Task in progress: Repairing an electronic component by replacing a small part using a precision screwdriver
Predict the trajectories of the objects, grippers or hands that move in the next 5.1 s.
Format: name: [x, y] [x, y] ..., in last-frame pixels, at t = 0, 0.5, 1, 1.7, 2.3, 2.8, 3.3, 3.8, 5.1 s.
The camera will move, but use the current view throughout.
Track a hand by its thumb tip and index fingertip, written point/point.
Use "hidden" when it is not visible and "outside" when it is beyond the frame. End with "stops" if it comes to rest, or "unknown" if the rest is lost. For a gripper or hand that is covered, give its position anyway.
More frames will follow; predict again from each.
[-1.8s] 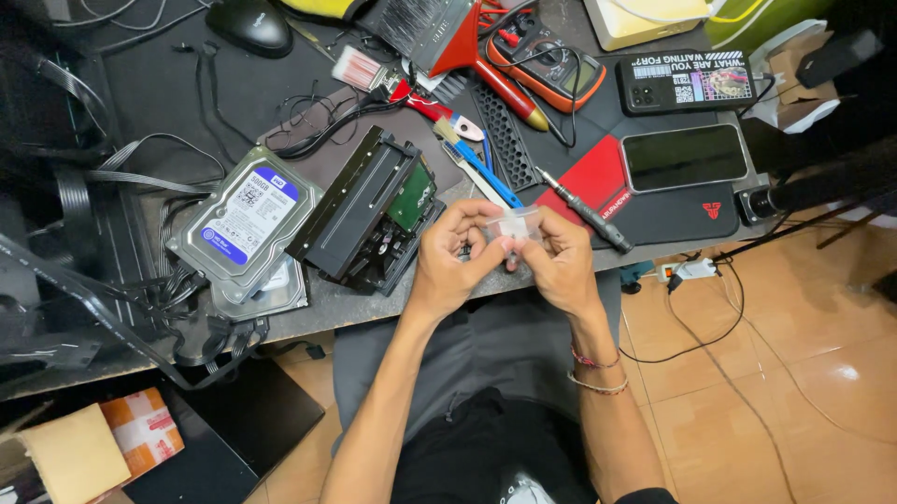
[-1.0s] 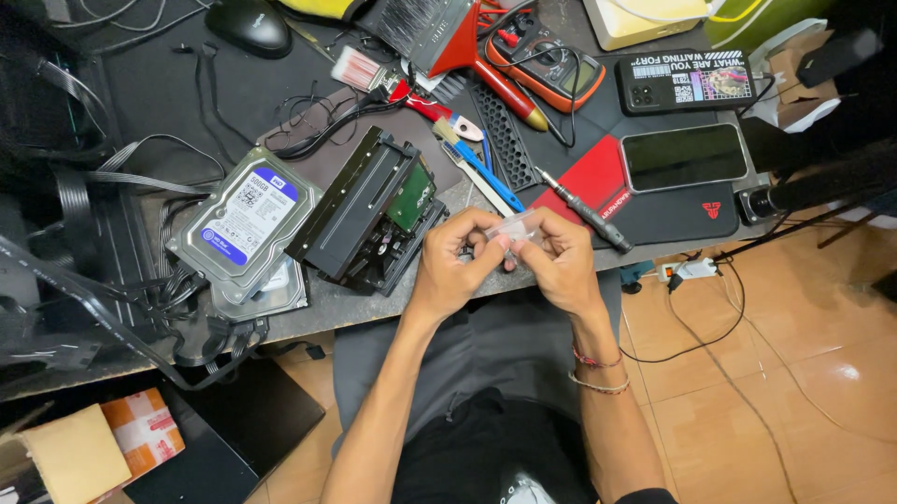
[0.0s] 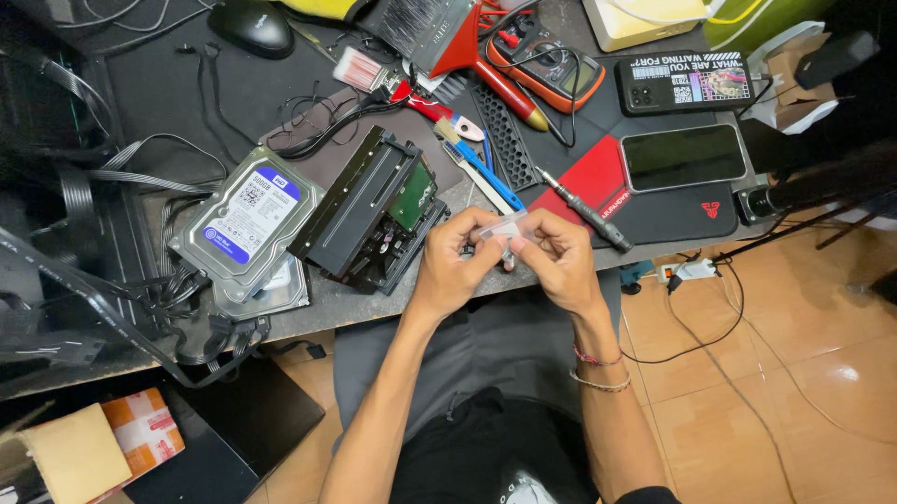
small clear plastic bag of screws: [507, 235] [513, 239] [512, 238] [517, 240] [513, 239] [518, 238] [517, 245] [515, 248] [521, 258]
left hand: [510, 242]/[513, 236] [511, 250]/[510, 240] [512, 247]/[512, 236] [515, 247]/[516, 233] [511, 246]/[509, 219] [509, 232]/[507, 216] [505, 228]/[506, 215] [506, 231]/[504, 218] [517, 235]/[511, 224]
right hand: [502, 237]/[504, 242] [508, 245]/[511, 245] [508, 243]/[515, 255] [513, 241]/[512, 245] [515, 243]/[518, 253] [518, 237]/[518, 248] [506, 245]/[506, 251] [507, 248]/[507, 257] [514, 252]/[519, 266]

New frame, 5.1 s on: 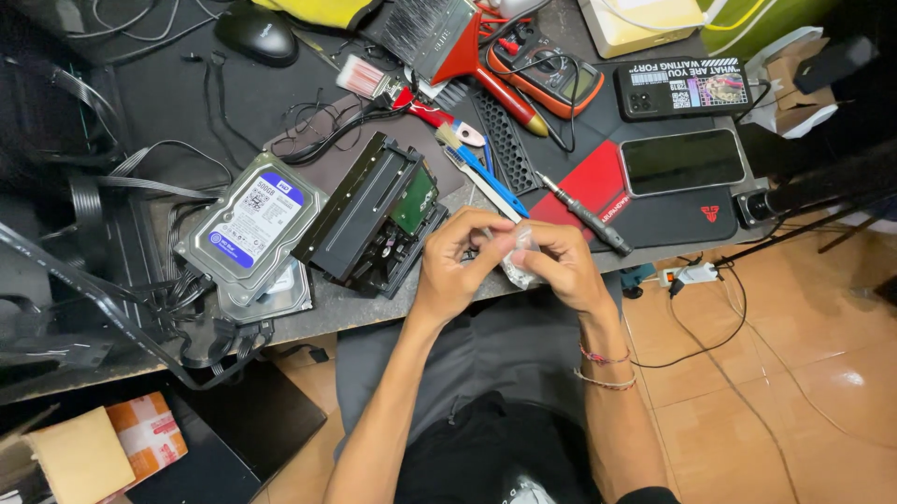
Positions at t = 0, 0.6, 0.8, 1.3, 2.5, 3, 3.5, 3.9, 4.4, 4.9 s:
small clear plastic bag of screws: [521, 260] [520, 254] [520, 254] [524, 251] [525, 252] [535, 241] [532, 239] [518, 233] [537, 230] [527, 238]
left hand: [517, 238]/[512, 228] [513, 240]/[512, 234] [510, 240]/[506, 240] [506, 245]/[507, 240] [506, 240]/[514, 241] [519, 248]/[520, 235] [517, 247]/[515, 231] [496, 232]/[499, 228] [497, 239]/[485, 239] [500, 237]/[497, 228]
right hand: [515, 255]/[519, 268] [513, 251]/[519, 267] [511, 251]/[521, 269] [515, 249]/[526, 265] [514, 245]/[519, 260] [513, 239]/[519, 249] [513, 238]/[511, 244] [513, 230]/[507, 239] [534, 224]/[538, 210] [510, 234]/[519, 227]

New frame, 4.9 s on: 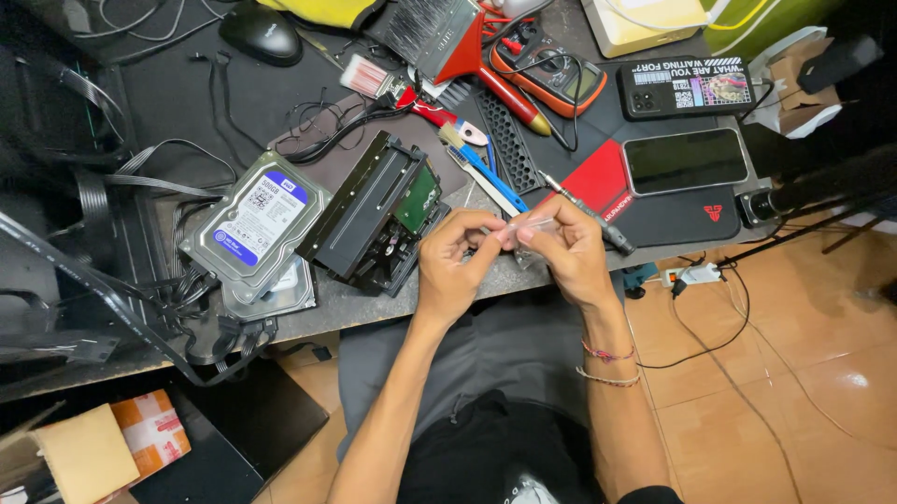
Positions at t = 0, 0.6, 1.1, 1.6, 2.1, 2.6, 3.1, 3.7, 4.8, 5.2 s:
small clear plastic bag of screws: [531, 235] [531, 235] [527, 242] [518, 251] [527, 230] [546, 215] [600, 173] stops
gray precision screwdriver: [594, 218] [594, 218] [594, 218] [594, 218] [594, 218] [605, 201] [614, 185] [645, 182] [597, 226] [551, 258]
left hand: [504, 234]/[501, 226] [510, 233]/[505, 224] [505, 234]/[497, 227] [501, 228]/[492, 219] [504, 226]/[502, 218] [505, 218]/[506, 209] [558, 201]/[560, 195] [538, 189]/[537, 179] [523, 197]/[528, 190] [497, 203]/[506, 197]
right hand: [514, 231]/[522, 224] [515, 221]/[517, 218] [513, 229]/[514, 228] [524, 232]/[527, 238] [543, 215]/[535, 214] [569, 200]/[583, 185] [598, 193]/[619, 183] [613, 210]/[602, 198] [578, 237]/[580, 225] [556, 245]/[559, 233]

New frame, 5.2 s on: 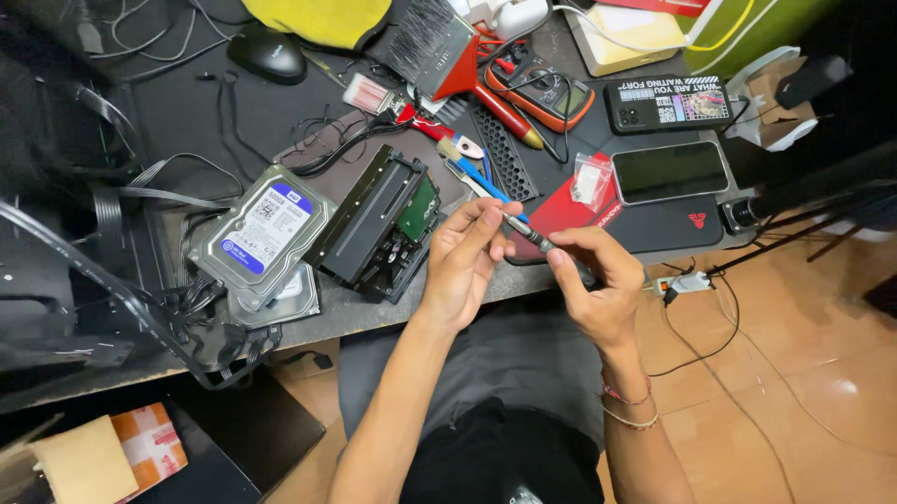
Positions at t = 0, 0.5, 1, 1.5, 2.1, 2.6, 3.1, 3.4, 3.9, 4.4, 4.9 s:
gray precision screwdriver: [547, 248] [532, 281] [522, 270] [387, 175] [156, 100] [83, 124] [167, 94] [140, 101] [137, 105] [87, 108] [67, 55]
left hand: [494, 210]/[502, 204] [494, 230]/[490, 211] [391, 319]/[370, 314] [381, 268]/[297, 232] [310, 281]/[293, 225] [308, 278]/[298, 232] [310, 277]/[300, 235] [312, 276]/[300, 234] [314, 276]/[302, 234] [312, 275]/[301, 233] [309, 268]/[305, 227]
right hand: [550, 248]/[552, 237] [547, 262]/[548, 251] [539, 269]/[542, 232] [471, 152]/[503, 109] [299, 80]/outside [294, 109]/[275, 10] [346, 71]/outside [335, 85]/outside [331, 89]/outside [311, 101]/[250, 31] [305, 96]/[263, 36]

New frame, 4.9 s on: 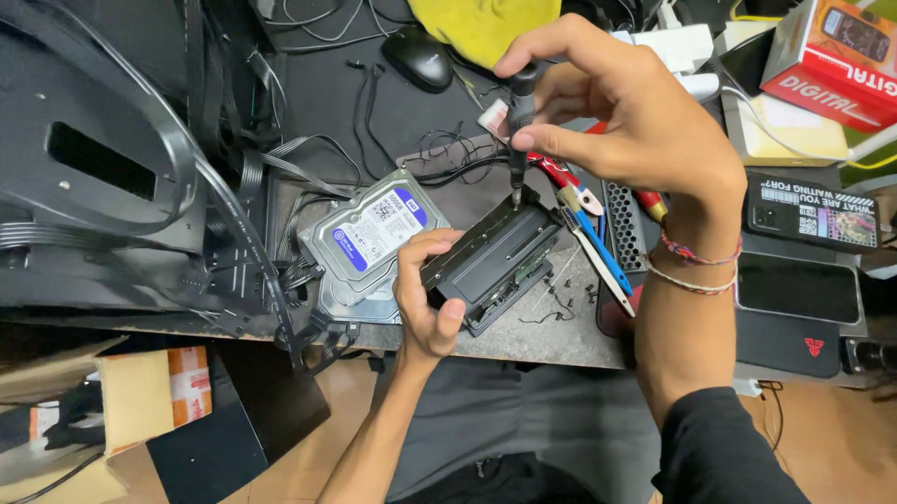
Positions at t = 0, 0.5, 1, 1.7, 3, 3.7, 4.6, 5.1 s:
gray precision screwdriver: [520, 129] [536, 115] [523, 128] [502, 144] [500, 146] [492, 150] [488, 153] [481, 163]
left hand: [455, 300]/[447, 251] [459, 299]/[451, 250] [459, 299]/[451, 250] [460, 300]/[450, 250] [451, 313]/[473, 258] stops
right hand: [517, 137]/[507, 73] [526, 124]/[535, 53] [515, 137]/[530, 54] [488, 157]/[492, 89] [487, 153]/[500, 78] [480, 154]/[493, 78] [474, 165]/[492, 92] [469, 176]/[452, 107]

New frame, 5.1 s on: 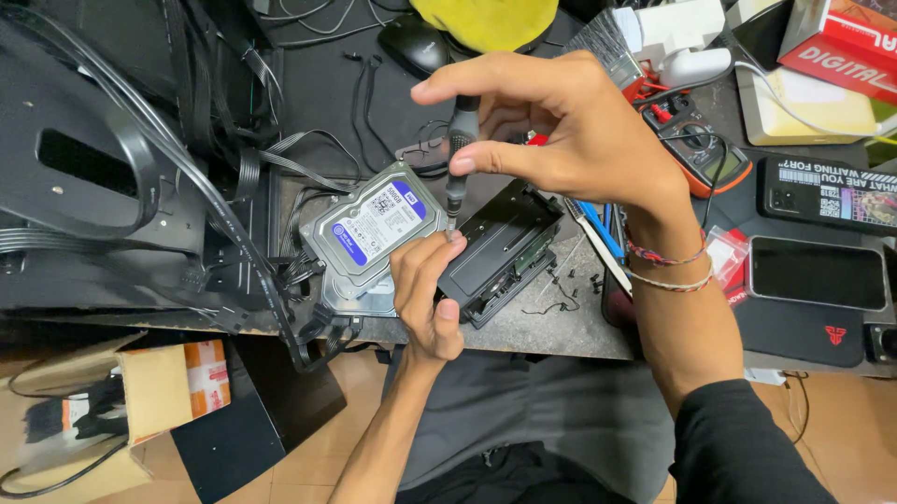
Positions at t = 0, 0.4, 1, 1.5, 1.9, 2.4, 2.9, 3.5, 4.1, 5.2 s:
gray precision screwdriver: [460, 154] [475, 147] [469, 153] [479, 147] [491, 145] [483, 151] [482, 151] [482, 152] [480, 146] [429, 200]
left hand: [445, 303]/[462, 244] [445, 301]/[465, 251] [444, 302]/[463, 242] [445, 301]/[465, 247] [445, 301]/[449, 251] [445, 301]/[449, 251] [445, 301]/[449, 252] [446, 301]/[449, 252] [449, 301]/[438, 251] [450, 300]/[419, 239]
right hand: [449, 168]/[426, 97] [464, 150]/[446, 73] [459, 156]/[442, 98] [467, 148]/[448, 77] [477, 146]/[453, 79] [469, 154]/[444, 100] [466, 155]/[444, 99] [468, 154]/[446, 98] [468, 147]/[450, 76] [415, 204]/[385, 153]

